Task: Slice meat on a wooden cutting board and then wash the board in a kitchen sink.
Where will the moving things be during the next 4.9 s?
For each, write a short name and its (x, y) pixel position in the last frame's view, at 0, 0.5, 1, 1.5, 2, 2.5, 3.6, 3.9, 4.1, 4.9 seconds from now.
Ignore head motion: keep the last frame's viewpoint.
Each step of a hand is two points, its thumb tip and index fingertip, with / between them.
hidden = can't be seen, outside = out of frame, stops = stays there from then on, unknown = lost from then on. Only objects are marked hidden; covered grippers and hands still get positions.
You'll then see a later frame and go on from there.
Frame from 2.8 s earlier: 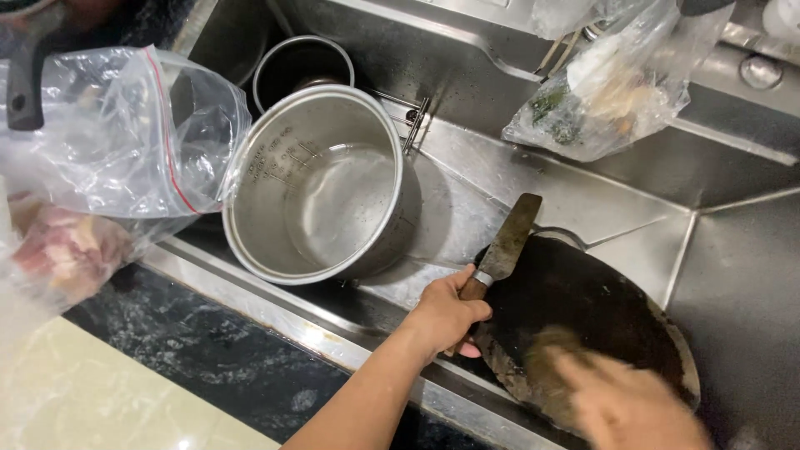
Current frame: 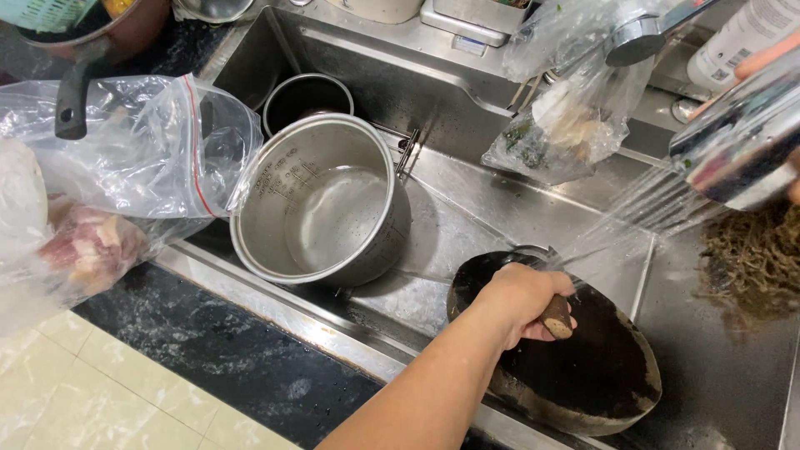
knife with wooden handle: (548, 297) (548, 302) (535, 336) (508, 349) (504, 326) (521, 317) (562, 259) (559, 260) (563, 280) (564, 253)
brown mesh scrubber: hidden hidden (753, 302) (563, 364) (572, 337) (557, 355) (564, 300) (570, 303) (577, 317) (576, 327)
chrome faucet spray head: hidden hidden (720, 210) (762, 170) stops
left hand: (570, 286)/(568, 297) (560, 300)/(559, 308) (560, 326)/(545, 309) (526, 318)/(519, 299) (511, 313)/(512, 297) (520, 325)/(516, 314) (552, 265)/(565, 277) (557, 250)/(577, 263) (564, 264)/(580, 272) (561, 257)/(580, 274)

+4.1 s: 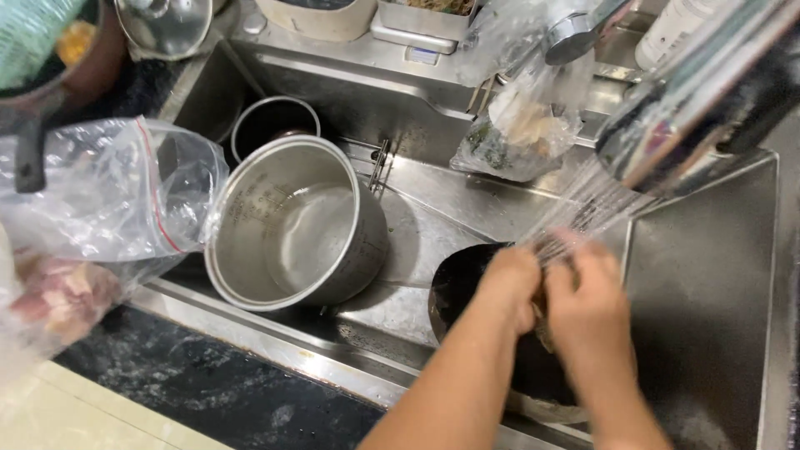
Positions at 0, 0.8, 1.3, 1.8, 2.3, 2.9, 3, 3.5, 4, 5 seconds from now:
knife with wooden handle: (540, 262) (538, 236) (552, 230) (586, 246) (527, 275) (549, 253) (558, 254) (541, 280) (608, 217) (219, 231)
brown mesh scrubber: (550, 294) (550, 304) (570, 291) (649, 320) (635, 335) (623, 335) (624, 336) (580, 277) (614, 304) (657, 332)
left hand: (538, 246)/(555, 252) (536, 240)/(556, 254) (545, 262)/(557, 271) (574, 222)/(579, 237) (547, 251)/(538, 258) (526, 267)/(525, 237) (523, 264)/(521, 246) (529, 296)/(514, 284) (584, 239)/(576, 212) (148, 203)/(133, 194)
right hand: (555, 267)/(556, 233) (565, 290)/(564, 257) (572, 275)/(570, 239) (668, 296)/(670, 267) (654, 313)/(661, 289) (639, 314)/(651, 293) (640, 315)/(652, 295) (577, 267)/(586, 238) (622, 286)/(635, 269) (708, 303)/(688, 304)

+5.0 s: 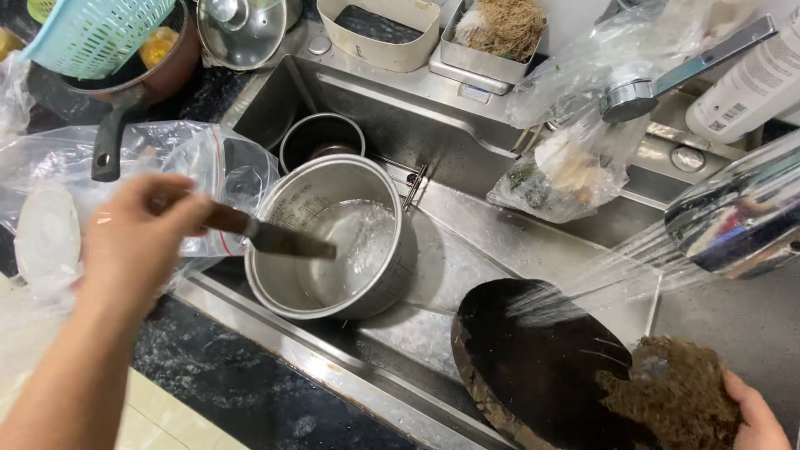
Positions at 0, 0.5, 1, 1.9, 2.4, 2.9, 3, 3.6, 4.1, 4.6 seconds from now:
knife with wooden handle: (256, 231) (332, 193) stops
round dark wooden cutting board: (556, 369) (556, 369) (556, 369) (556, 369) (523, 313) (500, 317) (505, 316) (506, 303) (535, 308) (547, 312)
brown mesh scrubber: (672, 394) (643, 367) (660, 367) (688, 399) (555, 366) (506, 289) (542, 305) (533, 272) (552, 325) (572, 377)
left hand: (202, 200)/(188, 189) (596, 343)/(590, 331) (592, 269)/(584, 270) (511, 284)/(470, 280) (509, 302)/(474, 297) (487, 307)/(448, 290) (486, 303)/(449, 288) (511, 286)/(471, 280) (542, 274)/(501, 269) (578, 286)/(531, 269)
right hand: (730, 374)/(707, 370) (691, 356)/(663, 329) (677, 366)/(684, 337) (736, 401)/(733, 373) (578, 379)/(576, 337) (518, 309)/(523, 277) (533, 316)/(546, 288) (536, 306)/(545, 264) (562, 317)/(570, 280) (580, 375)/(582, 340)

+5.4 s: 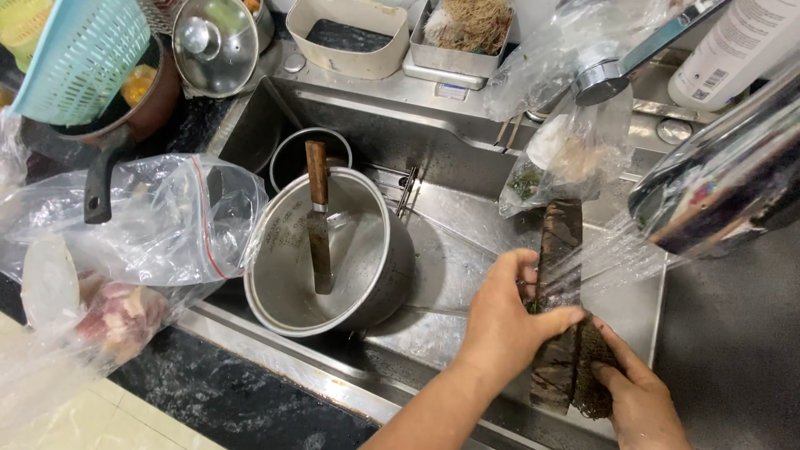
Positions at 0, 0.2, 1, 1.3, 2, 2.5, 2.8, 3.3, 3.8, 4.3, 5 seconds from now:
round dark wooden cutting board: (559, 306) (574, 308) (529, 308) (522, 316) (534, 312) (569, 315) (569, 324) (584, 336) (659, 373) (688, 400) (661, 384)
brown mesh scrubber: (594, 369) (601, 373) (537, 327) (541, 340) (554, 341) (614, 322) (577, 355) (550, 294) (705, 277) (731, 291) (720, 278)
left hand: (570, 302)/(536, 264) (561, 294)/(552, 262) (524, 317)/(519, 238) (530, 310)/(513, 234) (537, 299)/(511, 217) (607, 284)/(624, 243) (580, 299)/(548, 236) (513, 268)/(484, 224) (546, 282)/(520, 239) (569, 302)/(548, 260) (547, 300)/(536, 264)
right hand: (598, 364)/(592, 329) (603, 367)/(597, 333) (540, 333)/(554, 284) (555, 326)/(571, 287) (559, 336)/(577, 306) (607, 316)/(624, 280) (579, 350)/(595, 314) (569, 314)/(564, 255) (679, 315)/(673, 254) (734, 326)/(747, 261) (719, 302)/(708, 250)

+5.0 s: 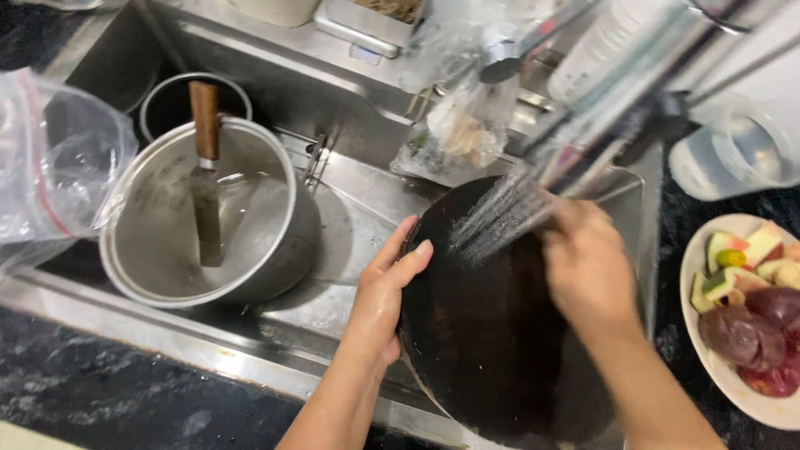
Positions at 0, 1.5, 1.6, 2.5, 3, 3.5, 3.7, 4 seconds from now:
round dark wooden cutting board: (512, 315) (463, 243) (461, 252) (430, 233) (450, 241) (467, 255) (455, 250) (475, 268)
brown mesh scrubber: (556, 225) (396, 245) (422, 197) (499, 271) (445, 253) (443, 212) (525, 272) (480, 169)
left hand: (425, 246)/(419, 219) (373, 199)/(364, 173) (377, 197)/(367, 171) (368, 179)/(355, 151) (401, 183)/(382, 147) (415, 190)/(396, 153) (406, 189)/(384, 151) (425, 195)/(405, 152)
right hand: (555, 245)/(549, 201) (429, 260)/(409, 209) (452, 207)/(438, 155) (493, 278)/(506, 237) (447, 280)/(457, 220) (441, 239)/(456, 177) (517, 278)/(535, 232) (477, 200)/(504, 152)

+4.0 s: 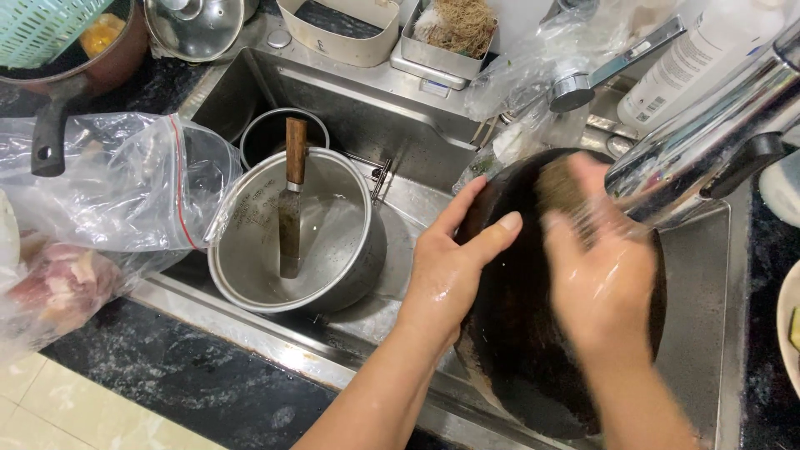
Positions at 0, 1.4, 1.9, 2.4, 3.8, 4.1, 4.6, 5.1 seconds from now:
round dark wooden cutting board: (559, 294) (546, 290) (538, 291) (535, 291) (515, 288) (546, 288) (647, 288) (600, 301)
brown mesh scrubber: (562, 198) (592, 315) (533, 333) (501, 268) (606, 305) hidden hidden hidden
left hand: (513, 221)/(488, 180) (499, 226)/(475, 181) (488, 230)/(463, 184) (483, 230)/(460, 185) (466, 221)/(445, 175) (437, 216)/(434, 179) (482, 241)/(490, 243) (479, 237)/(478, 236)
right hand: (558, 228)/(588, 182) (589, 335)/(597, 278) (547, 367)/(548, 305) (519, 316)/(520, 251) (613, 323)/(611, 281) (696, 256)/(669, 246) (797, 269)/(759, 259) (690, 277)/(706, 267)

